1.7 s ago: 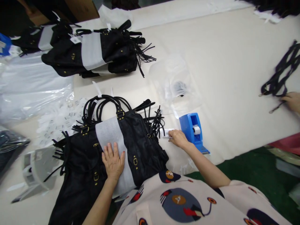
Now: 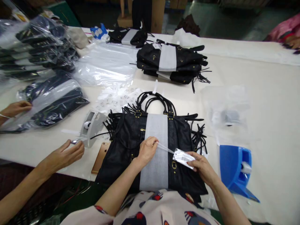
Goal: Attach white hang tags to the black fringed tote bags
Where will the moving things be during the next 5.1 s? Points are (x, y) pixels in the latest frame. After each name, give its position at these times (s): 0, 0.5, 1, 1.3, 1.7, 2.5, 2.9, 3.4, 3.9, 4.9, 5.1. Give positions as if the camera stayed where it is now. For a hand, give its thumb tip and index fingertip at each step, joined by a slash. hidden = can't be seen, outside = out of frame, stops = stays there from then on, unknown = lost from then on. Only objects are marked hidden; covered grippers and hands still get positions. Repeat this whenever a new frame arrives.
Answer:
white barcode hang tag: (184, 159) (171, 149) (156, 138) (151, 131) (150, 131) (148, 129) (138, 126) (137, 123) (135, 124) stops
left hand: (156, 142)/(159, 143) (154, 138)/(155, 140) (134, 114)/(136, 114) (135, 114)/(138, 112) (134, 114)/(139, 112) (133, 113)/(134, 115) (127, 112)/(129, 114) (126, 112)/(130, 112) (127, 111)/(129, 113) (130, 111)/(130, 111) (128, 110)/(128, 109)
right hand: (189, 163)/(184, 157) (154, 141)/(154, 144) (144, 118)/(145, 124) (138, 113)/(139, 118) (138, 114)/(140, 117) (138, 116)/(140, 116) (138, 117)/(139, 115) (132, 113)/(132, 110) (132, 112)/(132, 112) (135, 111)/(135, 113) (134, 111)/(135, 112)

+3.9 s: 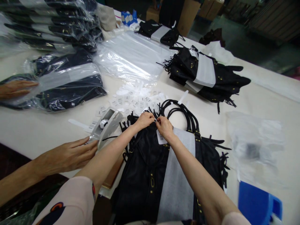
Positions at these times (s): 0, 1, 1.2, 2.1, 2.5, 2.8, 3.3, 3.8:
white barcode hang tag: (161, 137) (163, 136) (162, 136) (152, 127) (156, 129) (156, 128) (151, 124) (154, 113)
left hand: (153, 119)/(155, 121) (158, 120)/(158, 121) (158, 120)/(158, 119) (154, 123)/(154, 122) (155, 125)/(154, 123) (154, 130)/(153, 129) (155, 131)/(155, 131) (158, 116)/(157, 118)
right hand: (158, 121)/(157, 120) (161, 121)/(160, 122) (162, 121)/(161, 122) (154, 129)/(159, 125) (161, 131)/(162, 126) (159, 128)/(163, 124) (155, 133)/(155, 123) (160, 133)/(161, 123)

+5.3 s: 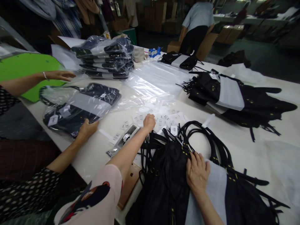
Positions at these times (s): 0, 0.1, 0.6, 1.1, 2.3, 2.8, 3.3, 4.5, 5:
translucent white hang tag: hidden hidden (156, 115) (156, 118) (160, 120) (163, 120) (164, 128) (216, 174) (213, 194)
left hand: (154, 120)/(155, 119) (155, 119)/(155, 118) (156, 110)/(155, 111) (158, 109)/(156, 111) (160, 113)/(159, 112) (158, 114)/(155, 114) (160, 116)/(160, 116) (208, 162)/(202, 163) unknown
right hand: (188, 161)/(191, 153) (189, 161)/(191, 153) (189, 160)/(191, 153) (189, 161)/(191, 154) (191, 162)/(192, 155) (191, 163)/(192, 155) (191, 162)/(192, 155) (212, 168)/(212, 155) (203, 182)/(204, 176)

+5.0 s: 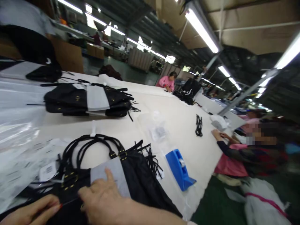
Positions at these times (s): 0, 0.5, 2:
translucent white hang tag: (93, 210) (113, 214) (95, 199)
right hand: (85, 207)/(88, 197) (89, 183)/(91, 182) (94, 191)/(93, 180)

